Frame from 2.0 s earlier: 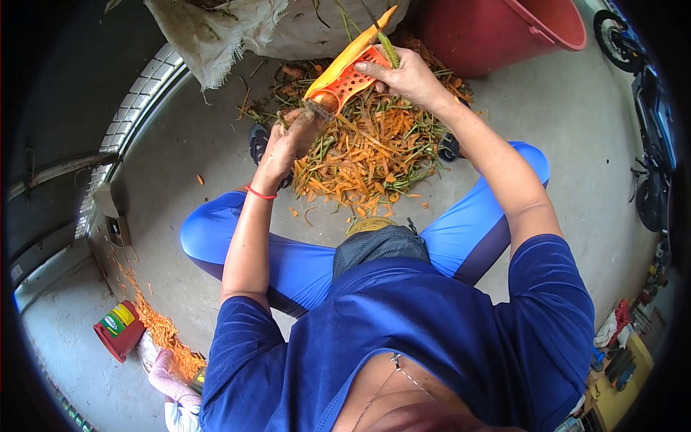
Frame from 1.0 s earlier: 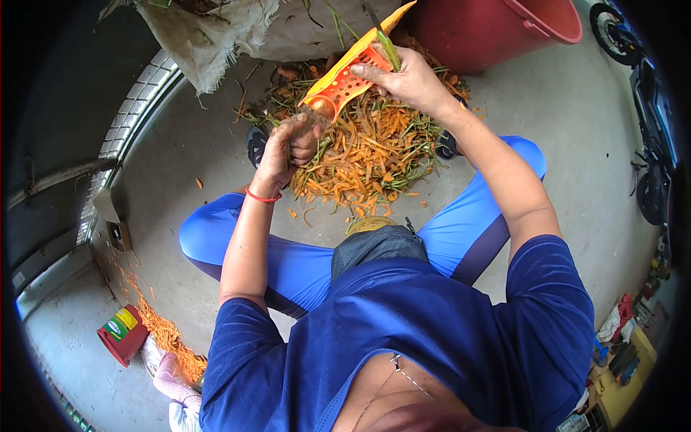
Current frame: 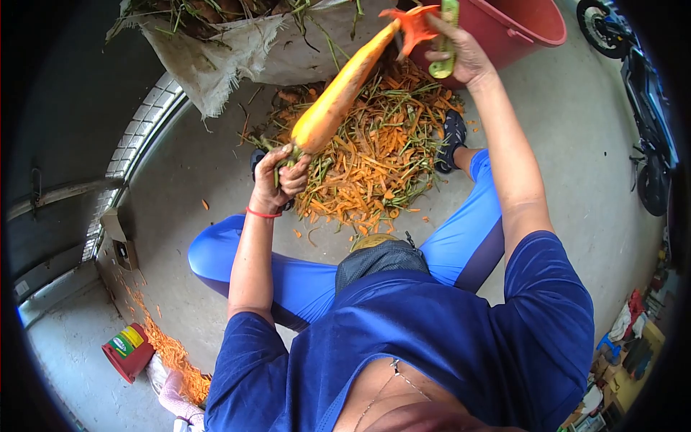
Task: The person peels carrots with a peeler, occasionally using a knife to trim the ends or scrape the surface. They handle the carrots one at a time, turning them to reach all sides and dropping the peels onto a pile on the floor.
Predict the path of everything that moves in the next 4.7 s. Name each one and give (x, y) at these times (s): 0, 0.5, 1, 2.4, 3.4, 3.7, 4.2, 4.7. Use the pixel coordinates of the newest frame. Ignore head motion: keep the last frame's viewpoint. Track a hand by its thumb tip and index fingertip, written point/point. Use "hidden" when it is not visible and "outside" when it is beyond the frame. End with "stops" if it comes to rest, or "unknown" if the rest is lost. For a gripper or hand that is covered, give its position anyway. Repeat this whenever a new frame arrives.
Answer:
long tapered carrot: (339, 95) (368, 96) (342, 87) (344, 98) (323, 108) (334, 126) (323, 123) (378, 127)
orange plastic peeler: (412, 25) (381, 37) (409, 26) (376, 71) (403, 104) (359, 131) stops
green-handled knife: (445, 35) (432, 55) (450, 41) (418, 51) (428, 102) (397, 116) (414, 131) (458, 101)
left hand: (283, 144)/(299, 163) (348, 146)/(338, 143) (306, 131)/(324, 144) (293, 144)/(307, 157) (281, 155)/(290, 164) (294, 162)/(299, 167) (264, 179)/(277, 179) (312, 167)/(315, 154)
right hand: (434, 17)/(427, 14) (400, 23)/(402, 33) (430, 13)/(428, 25) (386, 62)/(397, 70) (409, 98)/(418, 105) (385, 114)/(399, 117) (407, 132)/(411, 130) (434, 84)/(415, 81)

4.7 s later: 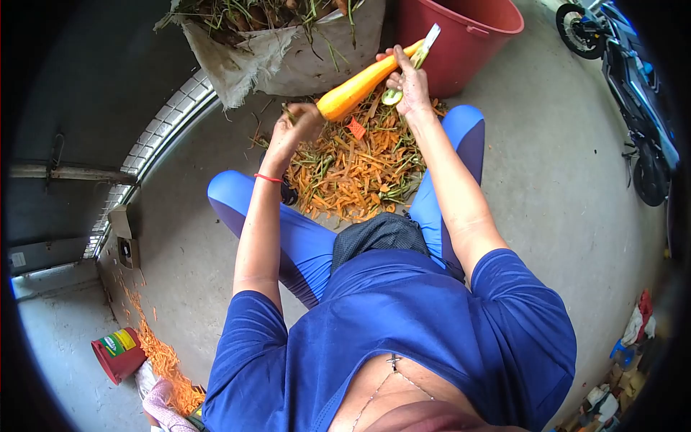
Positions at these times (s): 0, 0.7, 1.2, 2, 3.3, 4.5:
long tapered carrot: (362, 84) (308, 121) (312, 89) (329, 107) (337, 97) hidden
green-handled knife: (416, 62) (375, 134) (329, 86) (344, 74) hidden (453, 25)
left hand: (314, 112)/(317, 112) (305, 82)/(298, 85) (320, 98)/(309, 90) (332, 118)/(320, 106) (352, 111)/(351, 100) (322, 94)/(325, 94)
right hand: (395, 50)/(385, 53) (364, 146)/(354, 127) (336, 95)/(336, 84) (348, 75)/(344, 82) (356, 122)/(363, 121) outside/(446, 1)

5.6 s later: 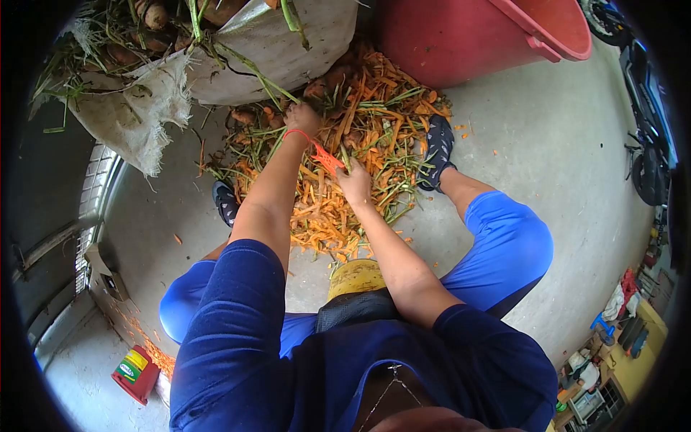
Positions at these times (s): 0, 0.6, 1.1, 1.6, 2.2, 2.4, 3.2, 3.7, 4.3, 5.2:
orange plastic peeler: (327, 161) (388, 168) (278, 283) (305, 305) (280, 270) (252, 272) (433, 130) (292, 262) (261, 261) (302, 223)
green-handled knife: (347, 160) (440, 143) (362, 146) (438, 110) (435, 113) (344, 137) (498, 89) (380, 138) (362, 127) (421, 109)
thick split carrot with stems: (320, 89) (287, 124) (261, 202) (257, 160) (253, 146) (256, 175) (246, 165) (262, 197) (244, 167) (244, 176)
left hand: (313, 113)/(302, 109) (245, 166)/(252, 170) (252, 232)/(246, 225) (233, 234)/(235, 214) (258, 201)/(260, 187) (258, 209)/(246, 192) (233, 227)/(230, 200) (247, 227)/(245, 198) (239, 216)/(240, 201) (238, 228)/(234, 227)
right hand: (339, 166)/(355, 150) (404, 147)/(413, 136) (300, 199)/(321, 187) (387, 135)/(372, 105) (359, 133)/(358, 113) (287, 184)/(302, 172) (450, 92)/(455, 97) (324, 180)/(336, 174) (297, 170)/(313, 169) (354, 130)/(370, 133)

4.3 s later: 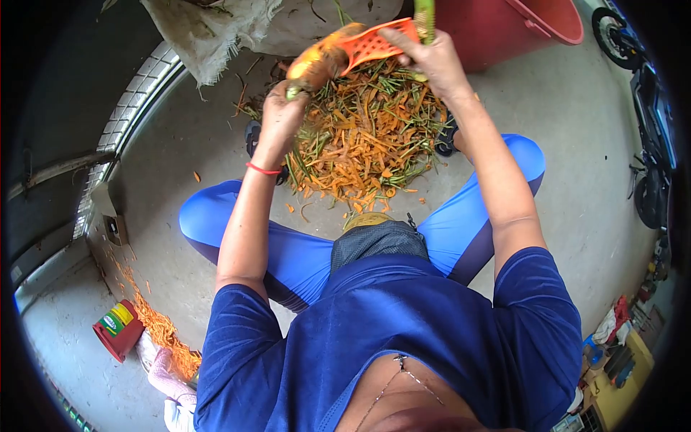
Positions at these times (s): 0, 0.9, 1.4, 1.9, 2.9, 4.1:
orange plastic peeler: (373, 44) (399, 33) (392, 29) (385, 47) (399, 38) (441, 28)
green-handled knife: (424, 19) (453, 24) (446, 17) (434, 23) (445, 21) (486, 25)
thick split carrot with stems: (322, 58) (325, 58) (317, 65) (337, 70) (338, 68) (312, 58)
left hand: (305, 95)/(307, 87) (305, 99)/(302, 98) (308, 103)/(301, 106) (318, 109)/(325, 98) (314, 113)/(313, 104) (289, 106)/(282, 105)
right hand: (385, 35)/(390, 43) (417, 27)/(422, 38) (410, 22)/(417, 34) (399, 34)/(405, 41) (414, 31)/(419, 37) (461, 26)/(459, 29)

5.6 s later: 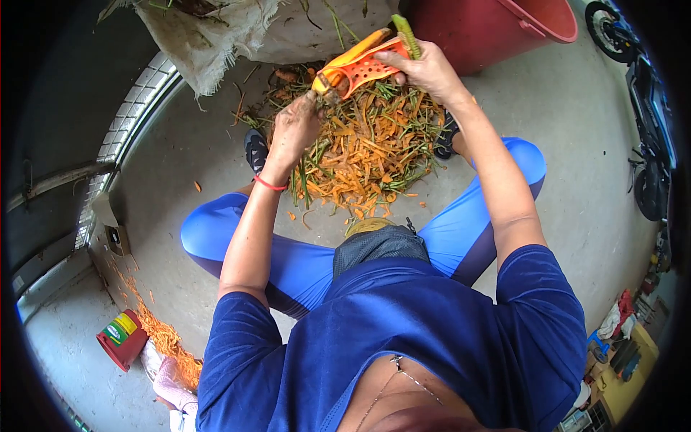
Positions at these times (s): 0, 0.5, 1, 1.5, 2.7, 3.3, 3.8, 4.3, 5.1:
orange plastic peeler: (367, 69) (388, 51) (420, 42) (385, 56) (365, 68) (386, 53) (439, 37) (392, 24) (367, 79)
green-handled knife: (406, 36) (436, 31) (456, 27) (423, 30) (405, 34) (433, 24) (473, 26) (438, 24) (407, 40)
thick split carrot with stems: (348, 60) (330, 61) (351, 72) (342, 71) (343, 58) (329, 62) (342, 74) (360, 69) (352, 62)
left hand: (313, 93)/(319, 112) (295, 90)/(306, 110) (304, 99)/(310, 120) (304, 102)/(309, 122) (305, 94)/(314, 115) (288, 98)/(297, 119) (292, 108)/(299, 130) (323, 96)/(329, 118) (321, 102)/(322, 119)
right hand: (378, 59)/(382, 60) (401, 45)/(406, 54) (432, 36)/(439, 43) (394, 47)/(403, 56) (372, 55)/(379, 58) (396, 44)/(407, 56) (447, 31)/(455, 38) (421, 22)/(407, 19) (376, 63)/(378, 63)

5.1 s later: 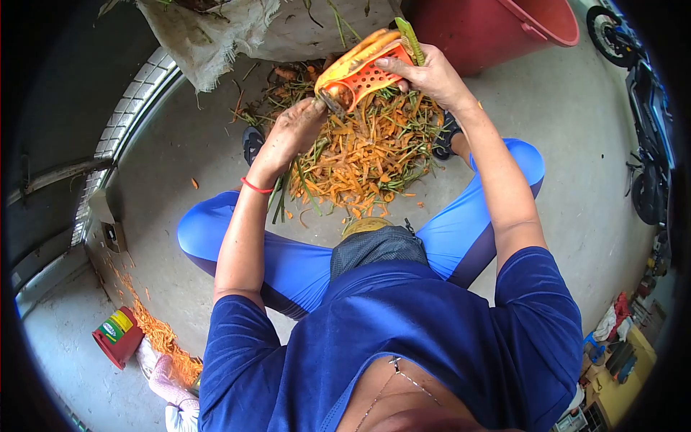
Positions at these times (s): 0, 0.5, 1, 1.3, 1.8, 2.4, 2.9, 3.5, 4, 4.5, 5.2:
orange plastic peeler: (369, 78) (387, 58) (435, 36) (364, 68) (362, 70) (414, 35) (389, 57) (350, 74) (430, 38) (380, 63) (385, 31)
green-handled knife: (410, 40) (428, 30) (474, 27) (407, 34) (404, 37) (461, 25) (430, 30) (391, 40) (460, 26) (415, 32) (429, 24)
thick split carrot with stems: (354, 60) (331, 71) (331, 73) (339, 72) (335, 59) (332, 67) (346, 78) (325, 59) (343, 79) (349, 75) (359, 74)
left hand: (323, 101)/(323, 117) (307, 106)/(304, 122) (293, 111)/(294, 128) (312, 107)/(309, 123) (296, 99)/(300, 114) (289, 103)/(300, 121) (304, 111)/(310, 129) (290, 100)/(293, 115) (297, 118)/(298, 140) (306, 114)/(303, 139) (315, 98)/(316, 121)
right hand: (379, 62)/(380, 62) (396, 47)/(407, 56) (449, 31)/(456, 41) (373, 55)/(386, 63) (371, 59)/(380, 67) (429, 31)/(437, 41) (401, 48)/(410, 60) (359, 62)/(361, 57) (440, 30)/(449, 33) (387, 56)/(391, 60) (412, 27)/(395, 26)

